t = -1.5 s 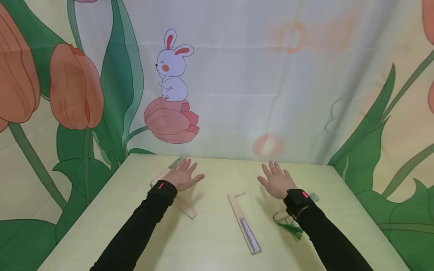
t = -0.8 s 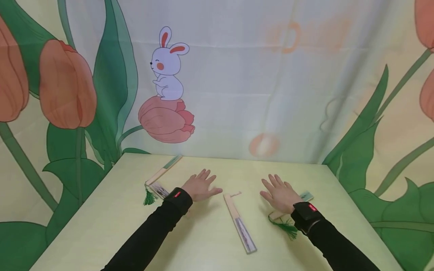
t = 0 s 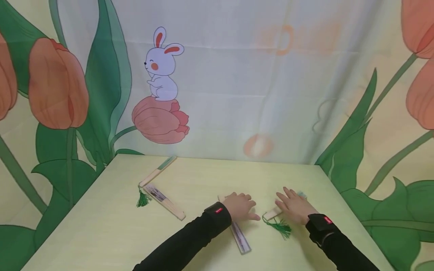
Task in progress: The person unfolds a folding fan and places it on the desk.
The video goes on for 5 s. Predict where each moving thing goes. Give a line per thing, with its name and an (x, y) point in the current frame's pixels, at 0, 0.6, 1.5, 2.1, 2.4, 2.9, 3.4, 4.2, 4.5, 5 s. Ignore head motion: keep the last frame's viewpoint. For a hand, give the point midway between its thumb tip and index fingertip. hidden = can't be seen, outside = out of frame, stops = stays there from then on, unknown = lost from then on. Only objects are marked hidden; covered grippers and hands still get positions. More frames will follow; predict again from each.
green folding fan with green tassel: (285, 207) (287, 205) (284, 204) (273, 187) (263, 177) (240, 165) (228, 162) (223, 167) stops
left hand: (255, 209) (270, 214) (269, 206) (263, 193) (254, 185) (235, 175) (224, 169) (221, 174) stops
right hand: (274, 197) (284, 203) (281, 204) (275, 181) (269, 172) (240, 173) (225, 168) (222, 171) stops

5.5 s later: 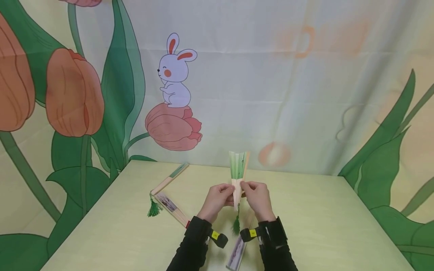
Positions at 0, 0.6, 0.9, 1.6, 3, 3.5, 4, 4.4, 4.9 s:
green folding fan with green tassel: (237, 177) (236, 178) (235, 177) (236, 178) (239, 175) (238, 174) (238, 173) (237, 171) (236, 168)
left hand: (234, 185) (233, 187) (232, 187) (232, 189) (229, 188) (226, 186) (225, 186) (223, 185) (221, 181)
right hand: (239, 183) (240, 184) (240, 183) (242, 185) (247, 185) (246, 184) (247, 183) (249, 181) (251, 180)

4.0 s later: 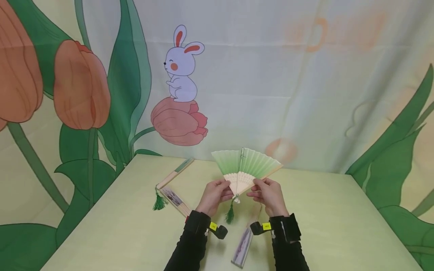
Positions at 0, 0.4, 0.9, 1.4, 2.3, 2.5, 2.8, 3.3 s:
green folding fan with green tassel: (243, 169) (243, 167) (242, 164) (241, 164) (240, 159) (240, 159) (243, 161) (275, 167)
left hand: (231, 182) (228, 181) (227, 178) (226, 177) (223, 173) (222, 174) (224, 174) (254, 176)
right hand: (253, 180) (255, 178) (257, 177) (258, 175) (262, 173) (263, 173) (266, 172) (300, 182)

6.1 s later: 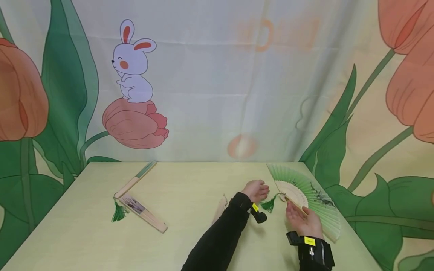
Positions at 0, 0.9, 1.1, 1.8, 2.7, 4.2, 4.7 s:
white folding fan with red blossoms: (215, 226) (215, 226) (215, 226) (215, 226) (213, 238) (200, 179) (197, 179)
left hand: (261, 181) (227, 181) (220, 189) (214, 225) (215, 236) (201, 173) (199, 173)
right hand: (296, 204) (247, 194) (231, 203) (220, 212) (218, 218) (191, 192) (193, 183)

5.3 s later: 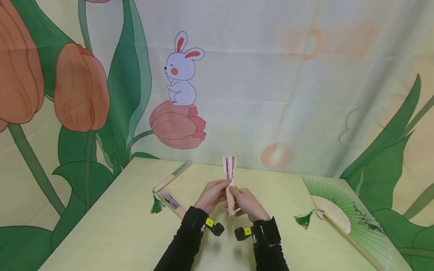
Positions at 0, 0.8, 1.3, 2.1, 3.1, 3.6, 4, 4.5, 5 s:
white folding fan with red blossoms: (230, 184) (234, 181) (233, 179) (234, 175) (238, 173) stops
left hand: (231, 179) (230, 180) (229, 180) (226, 179) (224, 178) stops
right hand: (226, 191) (231, 189) (233, 189) (238, 185) (250, 181) (250, 181) (252, 181) (254, 181) (257, 181)

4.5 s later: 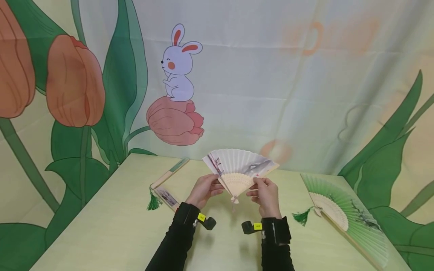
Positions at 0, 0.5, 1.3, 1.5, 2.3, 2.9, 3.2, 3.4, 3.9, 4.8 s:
white folding fan with red blossoms: (238, 170) (238, 170) (239, 171) (239, 171) (238, 169) (236, 167) (235, 168) (233, 167) (235, 166) (247, 174)
left hand: (220, 174) (219, 174) (217, 174) (217, 173) (214, 172) (211, 171) (209, 171) (208, 170) (208, 169) (222, 172)
right hand: (252, 178) (255, 178) (260, 177) (262, 178) (265, 179) (268, 179) (269, 179) (271, 179) (277, 180) (292, 199)

